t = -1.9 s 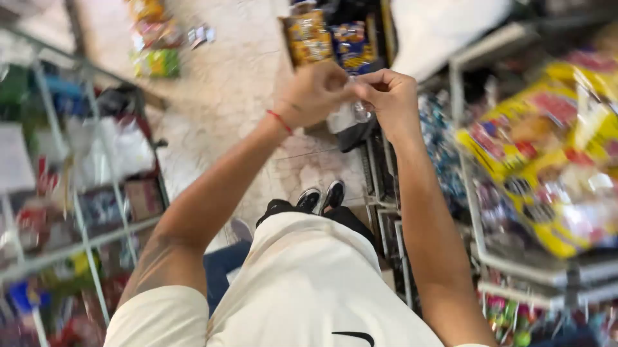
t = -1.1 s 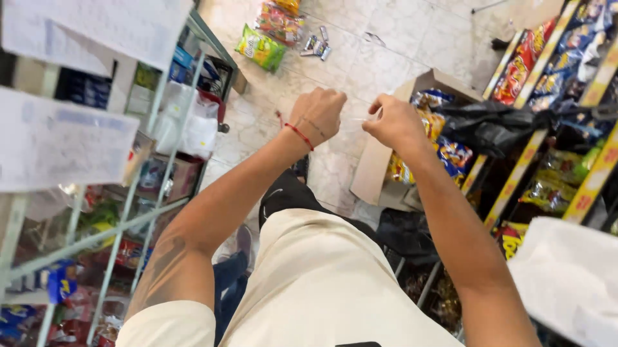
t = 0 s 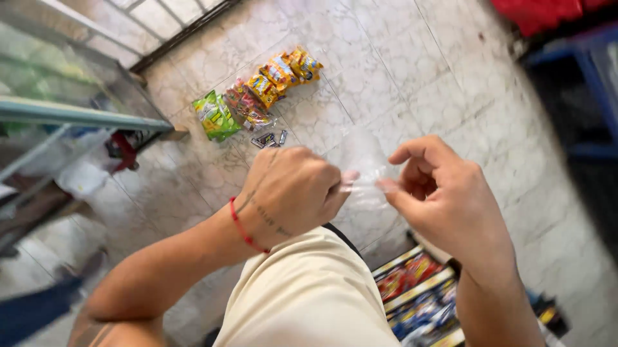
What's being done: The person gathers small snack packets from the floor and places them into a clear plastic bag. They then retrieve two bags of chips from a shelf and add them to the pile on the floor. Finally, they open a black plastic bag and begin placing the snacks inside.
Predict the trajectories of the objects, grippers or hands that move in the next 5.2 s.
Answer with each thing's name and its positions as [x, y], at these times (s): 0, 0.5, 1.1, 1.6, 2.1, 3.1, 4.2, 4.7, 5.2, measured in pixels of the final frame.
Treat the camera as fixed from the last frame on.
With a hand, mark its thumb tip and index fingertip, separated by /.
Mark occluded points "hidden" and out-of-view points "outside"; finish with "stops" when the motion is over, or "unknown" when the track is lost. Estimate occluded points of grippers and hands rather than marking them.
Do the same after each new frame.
clear plastic bag: [365, 173] [339, 38] [272, 131] [290, 166] [293, 168] [297, 164] [301, 159] stops
small blue chocolate bars: hidden hidden [275, 146] [281, 137] [265, 137] [296, 147] [304, 156] [295, 165] [294, 166]
small blue chocolate bars: hidden hidden hidden hidden hidden [280, 146] hidden [258, 140] [265, 137]
left hand: [355, 176]/[319, 195] [345, 47]/[340, 76] [292, 144]/[299, 148] [294, 165]/[299, 167] [298, 162]/[303, 164] [299, 156]/[302, 153] [296, 167]/[302, 164] [311, 148]/[315, 146] [311, 145]/[311, 147]
right hand: [382, 185]/[394, 164] [376, 32]/[361, 7] [295, 141]/[288, 141] [286, 135]/[281, 133] [270, 138]/[266, 136] [298, 147]/[295, 151] [291, 160]/[291, 159] [263, 140]/[261, 136] [272, 134]/[263, 133]

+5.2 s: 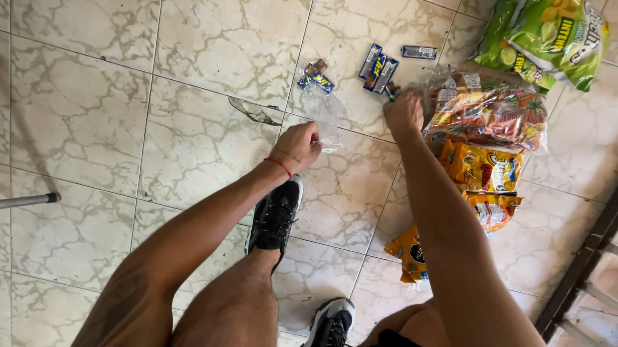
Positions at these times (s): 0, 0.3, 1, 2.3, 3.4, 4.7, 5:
clear plastic bag: [323, 108] [322, 111] [313, 97] [315, 108] [310, 93] [328, 61] [318, 96]
small blue chocolate bars: [316, 77] [315, 79] [310, 84] [308, 92] hidden hidden hidden
small blue chocolate bars: [393, 92] [383, 114] [341, 132] hidden hidden hidden hidden
small blue chocolate bars: [384, 75] [384, 75] [384, 75] [386, 73] [357, 121] hidden hidden
small blue and silver chocolate bar: hidden hidden hidden hidden [372, 104] [372, 104] [389, 100]
left hand: [318, 146]/[315, 141] [319, 146]/[316, 142] [328, 130]/[327, 129] [314, 130]/[316, 127] [323, 116]/[327, 113] [312, 44]/[315, 55] [322, 124]/[325, 124]
right hand: [391, 106]/[407, 95] [372, 128]/[393, 117] [338, 145]/[340, 142] [365, 75]/[387, 84] [356, 125]/[349, 114] [383, 54]/[374, 57] [383, 102]/[391, 106]

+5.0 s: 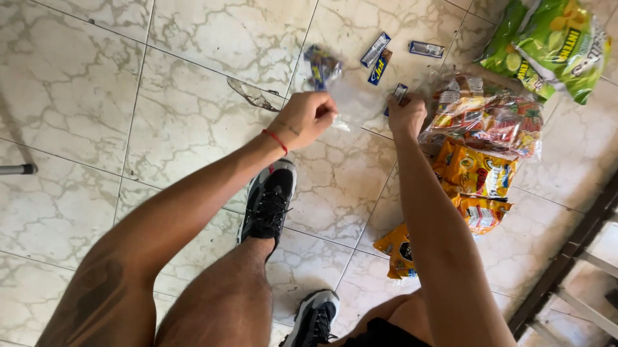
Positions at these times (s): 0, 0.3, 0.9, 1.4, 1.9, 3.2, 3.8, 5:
clear plastic bag: [330, 85] [326, 92] [322, 84] [319, 82] [320, 83] [351, 87] [322, 72] [321, 70]
small blue and silver chocolate bar: [397, 96] [396, 70] [371, 103] [356, 134] [347, 116] hidden hidden hidden
small blue and silver chocolate bar: [375, 49] [375, 49] [375, 49] [375, 49] [375, 49] [375, 49] [375, 49] [342, 110]
small blue and silver chocolate bar: [426, 49] [426, 49] [426, 49] [426, 49] [426, 49] [426, 49] [426, 49] [344, 108]
left hand: [332, 115]/[335, 115] [327, 121]/[330, 119] [329, 113]/[332, 111] [337, 110]/[337, 108] [335, 107]/[336, 105] [341, 81]/[341, 87] [318, 104]/[320, 108] [329, 103]/[331, 101]
right hand: [390, 98]/[398, 103] [388, 74]/[398, 77] [369, 112]/[382, 101] [351, 131]/[345, 120] [354, 126]/[353, 128] [362, 109]/[376, 85] [384, 47]/[389, 57] [352, 117]/[346, 109]

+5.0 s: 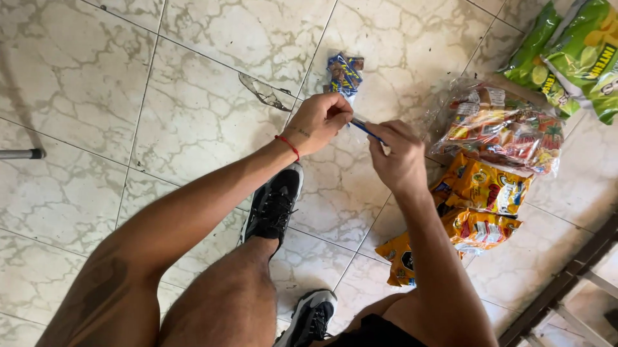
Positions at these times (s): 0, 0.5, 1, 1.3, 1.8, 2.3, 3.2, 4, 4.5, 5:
clear plastic bag: [344, 81] [397, 101] hidden hidden hidden hidden hidden hidden hidden hidden
left hand: [350, 115]/[352, 114] [384, 107]/[384, 107] unknown
right hand: [374, 134]/[368, 126] [383, 109]/[405, 100] unknown

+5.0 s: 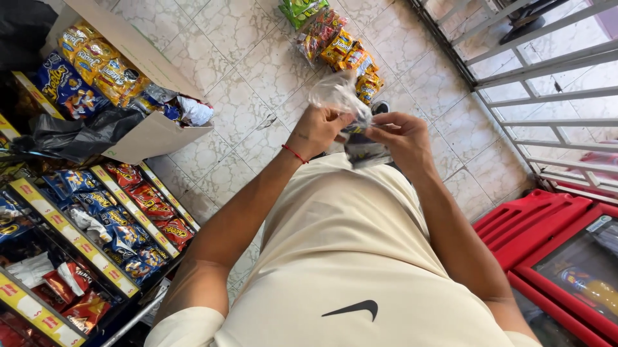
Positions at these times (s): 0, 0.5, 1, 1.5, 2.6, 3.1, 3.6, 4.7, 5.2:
clear plastic bag: [351, 116] [360, 66] [339, 53] [366, 22] [359, 149] [362, 152] [348, 151] [334, 79] [350, 76]
left hand: [355, 115]/[356, 120] [331, 58]/[341, 58] [339, 45]/[335, 44] [348, 46]/[338, 50] [351, 153]/[336, 150] [352, 174]/[344, 156] [342, 157]/[329, 135] [340, 88]/[345, 85] [356, 80]/[359, 65]
right hand: [365, 134]/[369, 122] [343, 75]/[356, 59] [370, 45]/[364, 19] [352, 41]/[362, 37] [367, 132]/[357, 133] [361, 151]/[352, 154] [351, 131]/[356, 133] [348, 100]/[358, 55] [335, 100]/[332, 102]

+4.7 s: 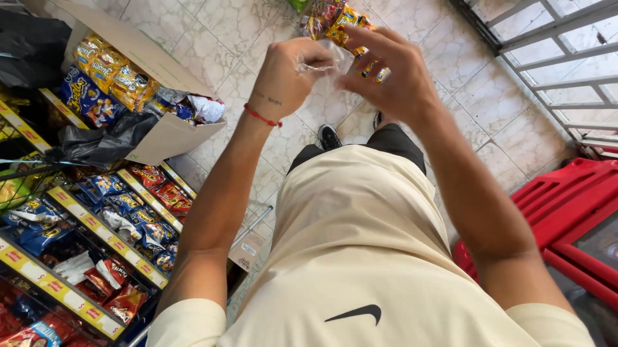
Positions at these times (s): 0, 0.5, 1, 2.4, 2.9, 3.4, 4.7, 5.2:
clear plastic bag: [323, 60] [338, 54] [417, 9] [365, 80] outside outside outside outside
left hand: [330, 68]/[334, 65] [342, 57]/[342, 40] outside [336, 47]/[322, 43] outside outside outside outside
right hand: [339, 80]/[343, 30] [327, 82]/[325, 85] [390, 47]/[405, 23] [345, 56]/[342, 77] outside outside outside outside

